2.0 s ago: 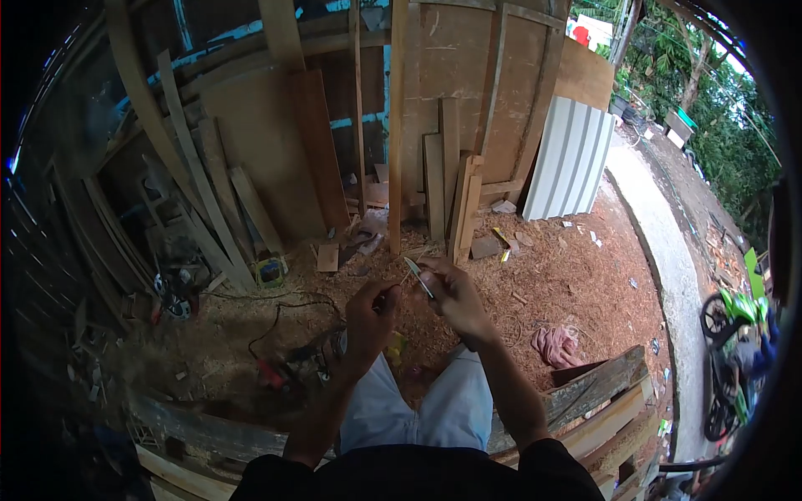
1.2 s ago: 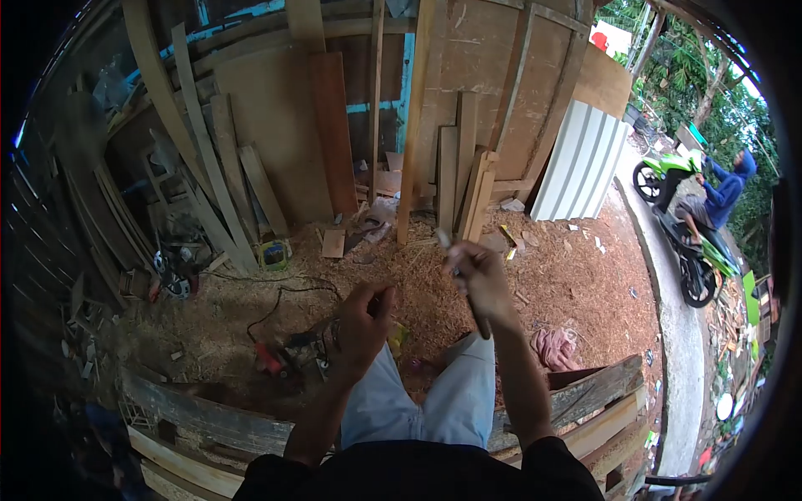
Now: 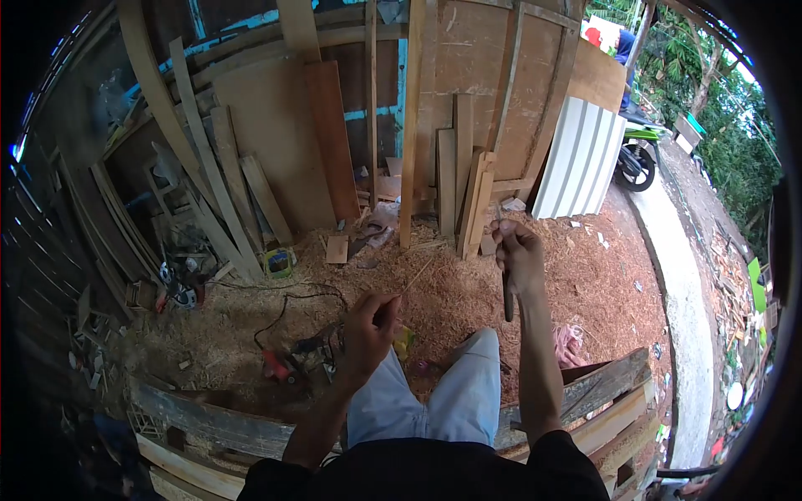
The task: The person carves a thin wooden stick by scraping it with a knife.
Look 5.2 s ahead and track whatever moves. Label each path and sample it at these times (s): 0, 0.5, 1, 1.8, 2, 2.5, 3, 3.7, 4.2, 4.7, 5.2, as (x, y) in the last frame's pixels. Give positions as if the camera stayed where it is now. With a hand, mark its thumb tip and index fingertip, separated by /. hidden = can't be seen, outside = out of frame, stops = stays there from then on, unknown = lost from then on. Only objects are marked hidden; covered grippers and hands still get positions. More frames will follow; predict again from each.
knife with dark handle: (505, 267) (476, 287) (467, 295) (476, 292) (478, 290) (482, 296) (474, 299) (492, 282) (495, 270) (489, 285) (488, 288)
thin wooden stick: (412, 281) (429, 279) (436, 287) (446, 290) (449, 288) (440, 276) (445, 288) (461, 271) (463, 266) (458, 272) (455, 274)
left hand: (398, 300)/(395, 297) (415, 300)/(413, 298) (423, 302)/(420, 303) (434, 305)/(433, 307) (438, 301)/(438, 303) (422, 296)/(422, 295) (433, 300)/(435, 299) (448, 285)/(448, 282) (450, 280)/(451, 279) (448, 283)/(447, 279) (446, 287)/(445, 284)
right hand: (503, 222)/(493, 226) (464, 247)/(454, 253) (454, 267)/(445, 275) (467, 268)/(459, 280) (470, 265)/(464, 275) (474, 266)/(466, 273) (467, 272)/(459, 279) (481, 255)/(472, 264) (482, 246)/(474, 254) (476, 257)/(469, 271) (466, 261)/(459, 273)

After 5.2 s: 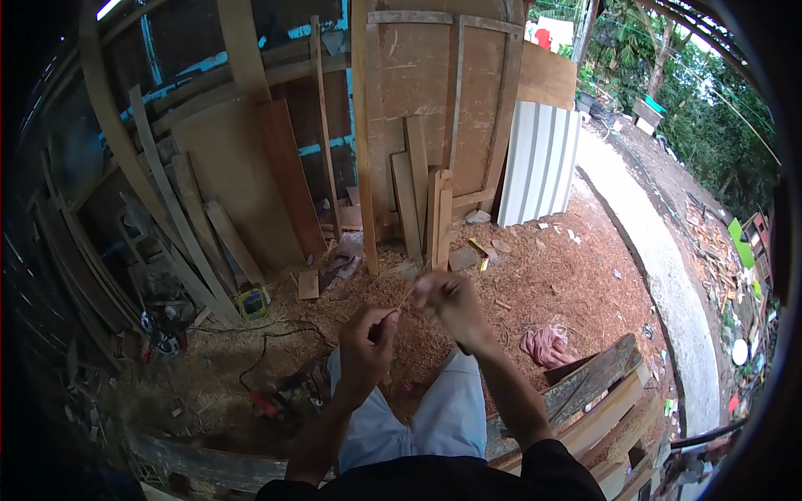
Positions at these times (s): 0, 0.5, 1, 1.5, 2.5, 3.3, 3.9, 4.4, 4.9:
knife with dark handle: (439, 311) (435, 312) (430, 320) (460, 296) (471, 280) (425, 316) (436, 312) (432, 307) (467, 288)
left hand: (396, 316)/(396, 313) (401, 321)/(399, 317) (391, 327)/(394, 329) (391, 336)/(396, 334) (386, 333)/(393, 336) (395, 315)/(396, 316) (400, 316)/(402, 316) (403, 313)/(400, 311) (393, 310)/(394, 309)
right hand: (412, 288)/(409, 300) (428, 278)/(421, 288) (411, 306)/(406, 311) (443, 270)/(437, 279) (468, 240)/(460, 250) (410, 292)/(405, 302) (421, 289)/(418, 297) (417, 287)/(414, 297) (456, 251)/(449, 258)

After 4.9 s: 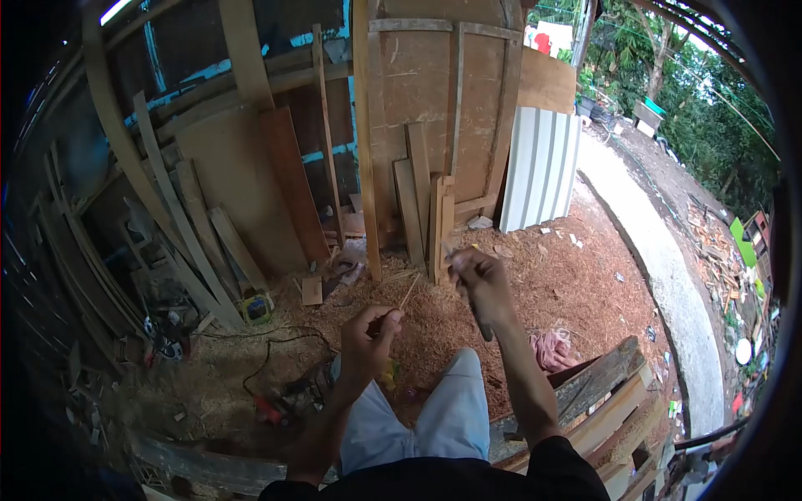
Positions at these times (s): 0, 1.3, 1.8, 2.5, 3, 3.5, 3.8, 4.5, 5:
knife with dark handle: (469, 292) (432, 317) (434, 310) (460, 284) (456, 295) (431, 320) (453, 295) (474, 286) (469, 288)
thin wooden stick: (406, 297) (417, 293) (417, 294) (418, 295) (418, 299) (416, 276) (415, 297) (412, 283) (420, 290)
left hand: (397, 314)/(398, 313) (397, 311)/(403, 319) (401, 312)/(404, 315) (402, 318)/(405, 321) (401, 322)/(404, 325) (393, 316)/(400, 320) (394, 325)/(399, 330) (390, 322)/(392, 324) (394, 320)/(395, 321)
right hand: (457, 255)/(450, 262) (416, 300)/(411, 307) (422, 289)/(417, 297) (448, 253)/(439, 263) (439, 269)/(432, 277) (419, 295)/(411, 296) (436, 271)/(428, 280) (456, 254)/(452, 258) (449, 261)/(444, 262)

